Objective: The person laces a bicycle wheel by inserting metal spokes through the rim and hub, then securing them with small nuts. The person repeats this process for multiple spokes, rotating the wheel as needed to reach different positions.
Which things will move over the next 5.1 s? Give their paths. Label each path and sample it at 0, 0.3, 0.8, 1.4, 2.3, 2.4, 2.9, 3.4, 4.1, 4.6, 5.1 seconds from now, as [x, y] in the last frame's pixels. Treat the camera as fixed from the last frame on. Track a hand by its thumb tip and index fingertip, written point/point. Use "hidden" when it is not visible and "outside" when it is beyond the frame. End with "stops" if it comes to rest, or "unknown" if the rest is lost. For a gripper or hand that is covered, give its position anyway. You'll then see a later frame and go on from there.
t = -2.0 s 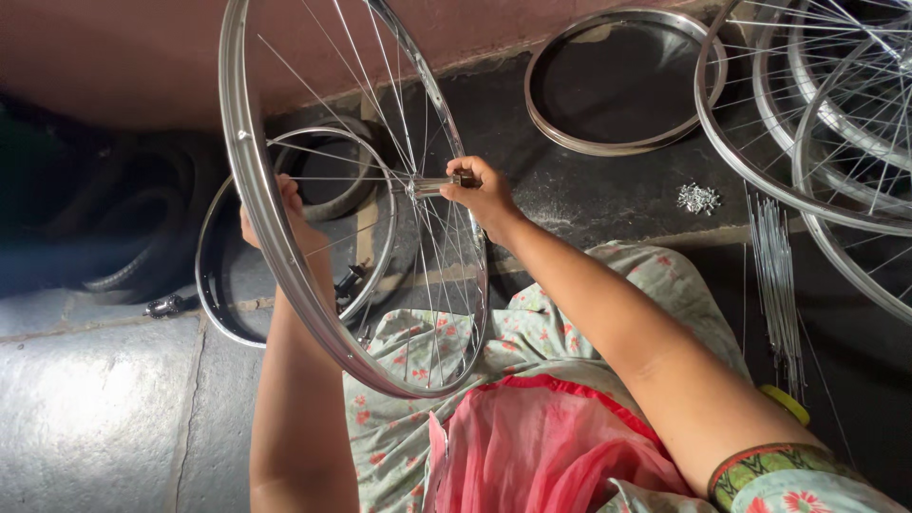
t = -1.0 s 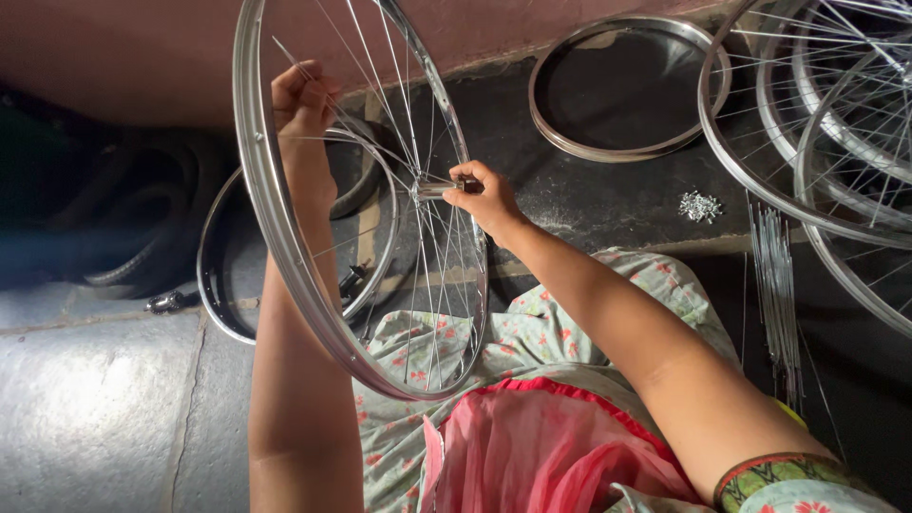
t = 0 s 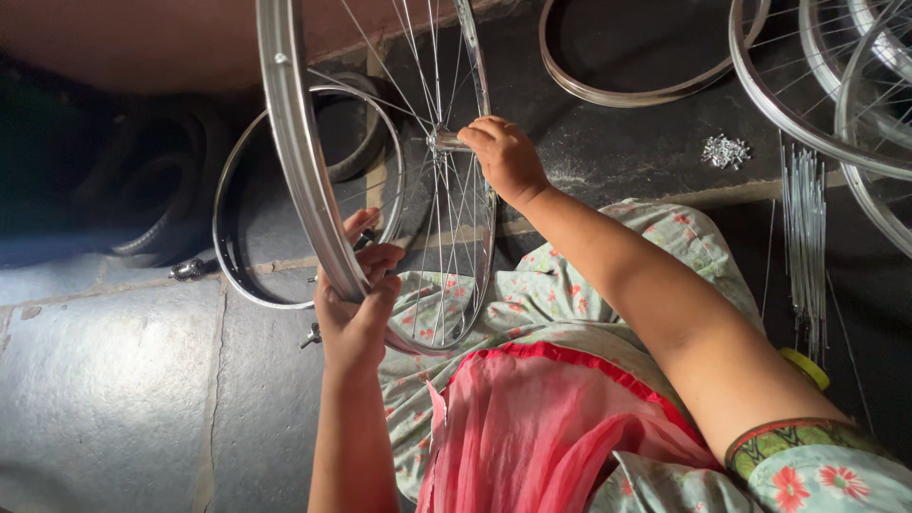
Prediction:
partly laced bicycle wheel: [402, 143] [410, 137] [395, 125] [425, 90] [445, 133] [439, 131] [450, 117] [440, 118] [425, 133] stops
thin metal spoke: [366, 192] [365, 196] [364, 201] [395, 166] hidden hidden hidden hidden hidden hidden hidden
small spoke nut: hidden hidden hidden [745, 152] hidden hidden hidden hidden [526, 233] [514, 218] [505, 221]
left hand: [393, 280]/[358, 218] [399, 288]/[385, 244] [380, 304]/[370, 275] [407, 279]/[394, 250] [540, 258]/[537, 228] [488, 270]/[513, 239] [526, 223]/[533, 217] [515, 226]/[523, 218] [508, 224]/[514, 216] [514, 214]/[522, 206] [510, 217]/[519, 210]
right hand: [472, 140]/[463, 132] [479, 147]/[466, 130] [696, 175]/[694, 157] [743, 141]/[752, 139] [528, 333]/[522, 326] [531, 334]/[524, 326] [535, 331]/[528, 324] [544, 342]/[539, 335] [538, 243]/[530, 238] [525, 226]/[513, 220] [518, 231]/[509, 224]

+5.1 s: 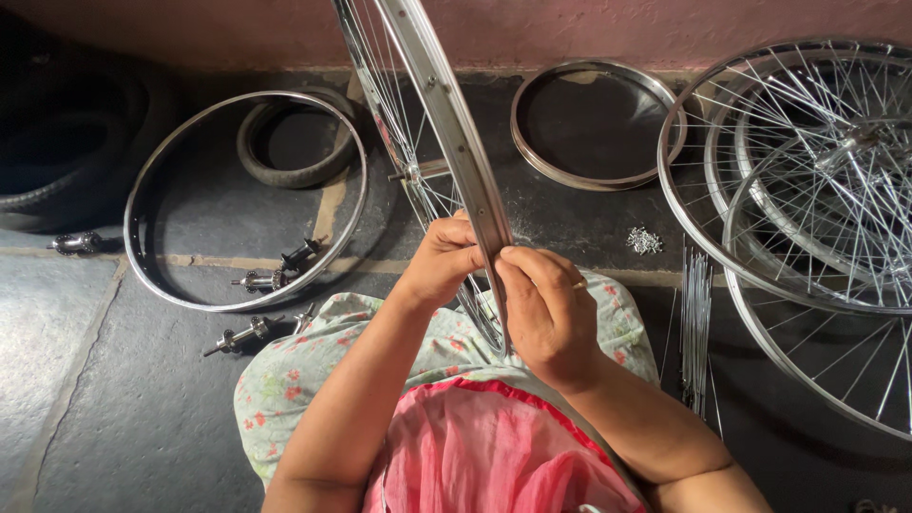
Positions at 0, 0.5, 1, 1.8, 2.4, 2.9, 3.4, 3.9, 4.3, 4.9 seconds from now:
left hand: [490, 255]/[498, 250] [481, 262]/[493, 252] [482, 254]/[496, 261] [479, 262]/[490, 253] [484, 259]/[496, 240] [479, 257]/[502, 258] [482, 256]/[504, 264] [470, 268]/[466, 272] [495, 310]/[496, 298] [450, 256]/[455, 261]
right hand: [505, 265]/[503, 256] [497, 283]/[495, 266] [507, 305]/[518, 271] [492, 323]/[523, 292] [487, 327]/[518, 307] [487, 326]/[520, 307] [485, 328]/[515, 307] [506, 314]/[506, 306] [504, 314]/[508, 316] [497, 314]/[507, 305]

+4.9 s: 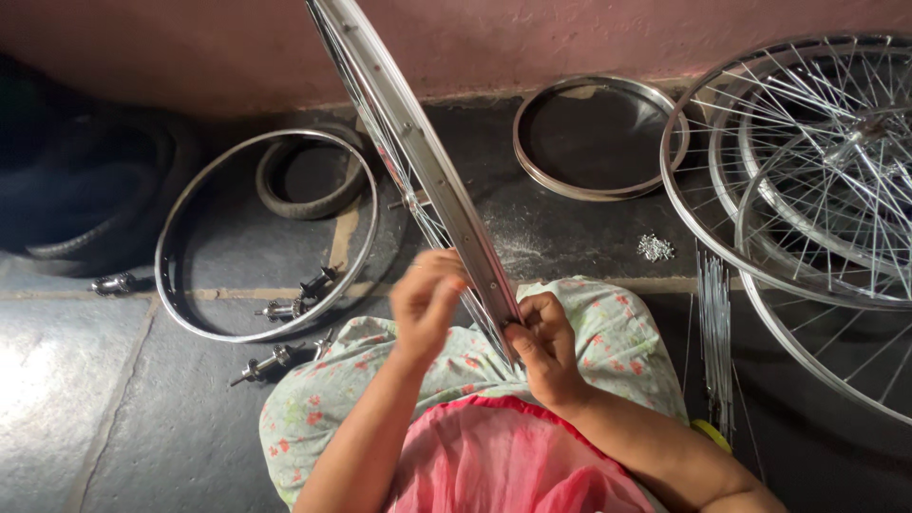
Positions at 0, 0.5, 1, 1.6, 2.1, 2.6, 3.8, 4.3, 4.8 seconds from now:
partly laced bicycle wheel: [425, 188] [432, 181] [436, 180] [436, 180] [434, 180] [442, 178] [420, 174] [399, 190] [387, 188]
left hand: [460, 275]/[465, 279] [386, 36]/[389, 29] [376, 33]/[391, 27] [436, 139]/[437, 126] [420, 137]/[424, 129] [436, 124]/[457, 113] [395, 166]/[360, 111] [344, 278]/[298, 177] [381, 353]/[309, 323]
right hand: [512, 329]/[521, 320] [518, 326]/[511, 324] [523, 325]/[515, 326] [521, 328]/[512, 327] [517, 329]/[511, 330] [524, 331]/[511, 330] [464, 336]/[449, 314] [550, 326]/[553, 292] [687, 370]/[723, 360]

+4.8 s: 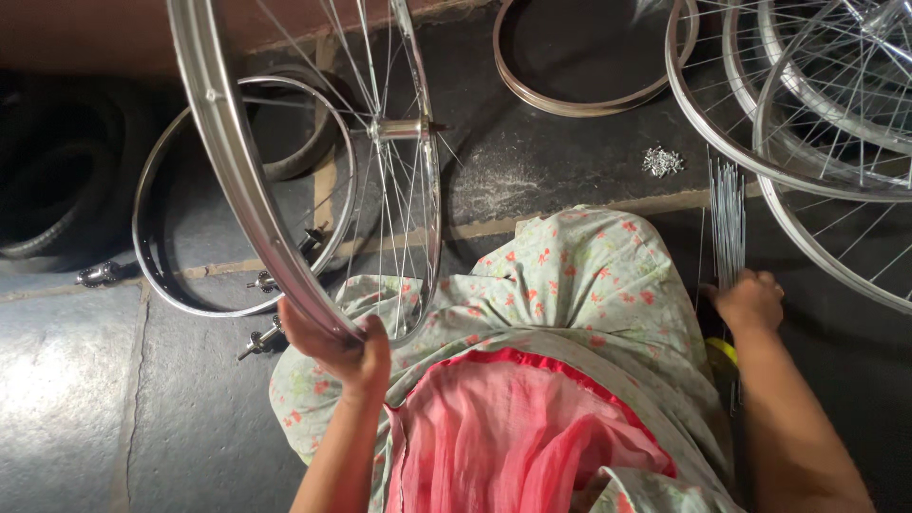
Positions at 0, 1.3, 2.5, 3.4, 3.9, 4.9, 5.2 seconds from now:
partly laced bicycle wheel: [342, 131] [329, 141] [352, 99] [404, 86] [380, 116] [395, 124] [387, 126]
thin metal spoke: hidden [683, 177] [533, 96] [503, 105] [406, 109] [340, 127] [358, 59]
left hand: [370, 317]/[282, 297] [315, 329]/[265, 255] [313, 261]/[268, 184] [367, 264]/[327, 184] [371, 110]/[367, 96] [282, 121]/[274, 113] [278, 29]/[245, 34]
right hand: [701, 286]/[739, 271] [699, 208]/[701, 189] [618, 75]/[594, 86] [525, 118]/[505, 102] [499, 140]/[484, 114] [503, 133]/[498, 123] [496, 138]/[487, 125]

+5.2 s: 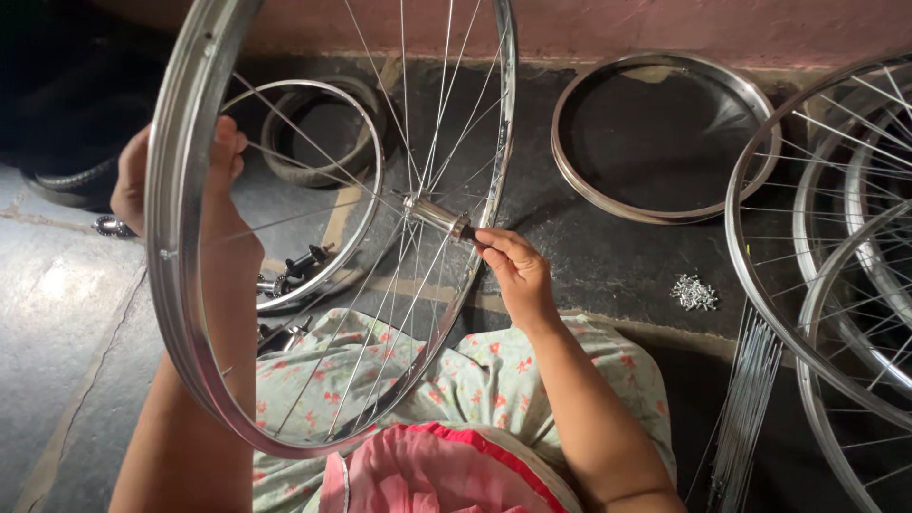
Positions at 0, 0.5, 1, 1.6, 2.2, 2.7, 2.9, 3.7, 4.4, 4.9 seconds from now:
partly laced bicycle wheel: [370, 211] [361, 209] [356, 211] [364, 211] [341, 250] [305, 270] [303, 268] [295, 240] [326, 208] [313, 252]
thin metal spoke: [321, 171] [309, 154] [291, 157] [310, 295] [280, 337] [281, 365] [280, 361] hidden hidden hidden
small spoke nut: hidden hidden hidden hidden hidden hidden hidden hidden [695, 317] [665, 397]
left hand: [219, 135]/[187, 128] [266, 86]/[262, 95] [213, 107]/[240, 122] [181, 393]/[227, 337] [208, 433]/[178, 357] [222, 460]/[227, 391] [222, 456]/[237, 389] [198, 455]/[162, 439] [228, 331]/[200, 301] [278, 373]/[257, 320]
right hand: [487, 253]/[480, 238] [479, 258]/[472, 237] [475, 263]/[468, 237] [477, 265]/[474, 241] [380, 301]/[366, 273] [359, 334]/[342, 316] [350, 325]/[337, 309] [552, 391]/[559, 362] [694, 306]/[702, 309] [666, 396]/[667, 383]

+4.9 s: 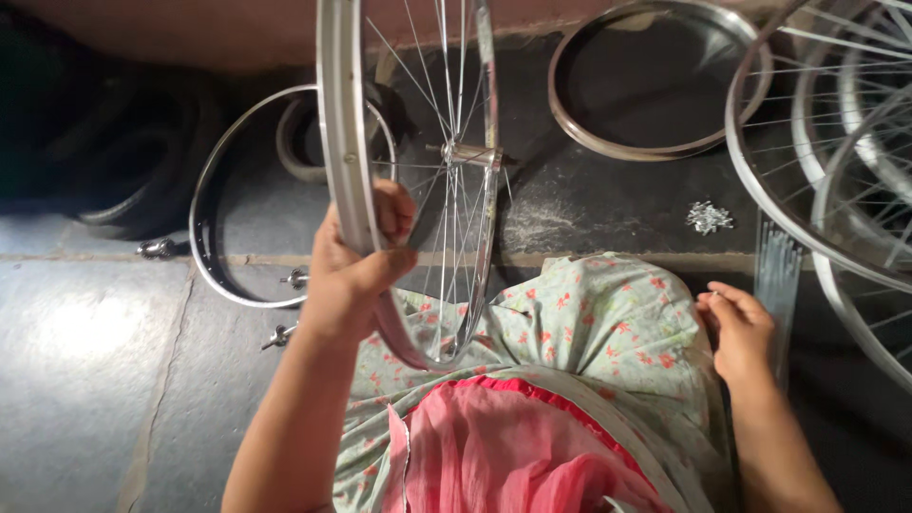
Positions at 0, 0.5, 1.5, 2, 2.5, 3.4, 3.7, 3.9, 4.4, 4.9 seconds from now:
partly laced bicycle wheel: [425, 154] [433, 195] [390, 196] [388, 202] [390, 210] [383, 223] [381, 221] [380, 222] [369, 227] [368, 220]
small spoke nut: [711, 294] hidden hidden [556, 359] [498, 303] [462, 310] [461, 312] [458, 321] [466, 314] hidden
left hand: [408, 260]/[387, 218] [484, 293]/[472, 253] [474, 306]/[480, 291] [467, 280]/[478, 274] [479, 290]/[489, 282] [470, 289]/[482, 284] [473, 285]/[483, 277] [472, 284]/[483, 277] [462, 297]/[479, 280] [462, 284]/[486, 269]
right hand: [712, 292]/[711, 280] [488, 420]/[484, 410] [488, 413]/[486, 400] [560, 363]/[554, 356] [507, 303]/[499, 301] [471, 314]/[458, 314] [473, 316]/[461, 316] [463, 323]/[455, 328] [484, 341]/[458, 322] [465, 318]/[452, 316]

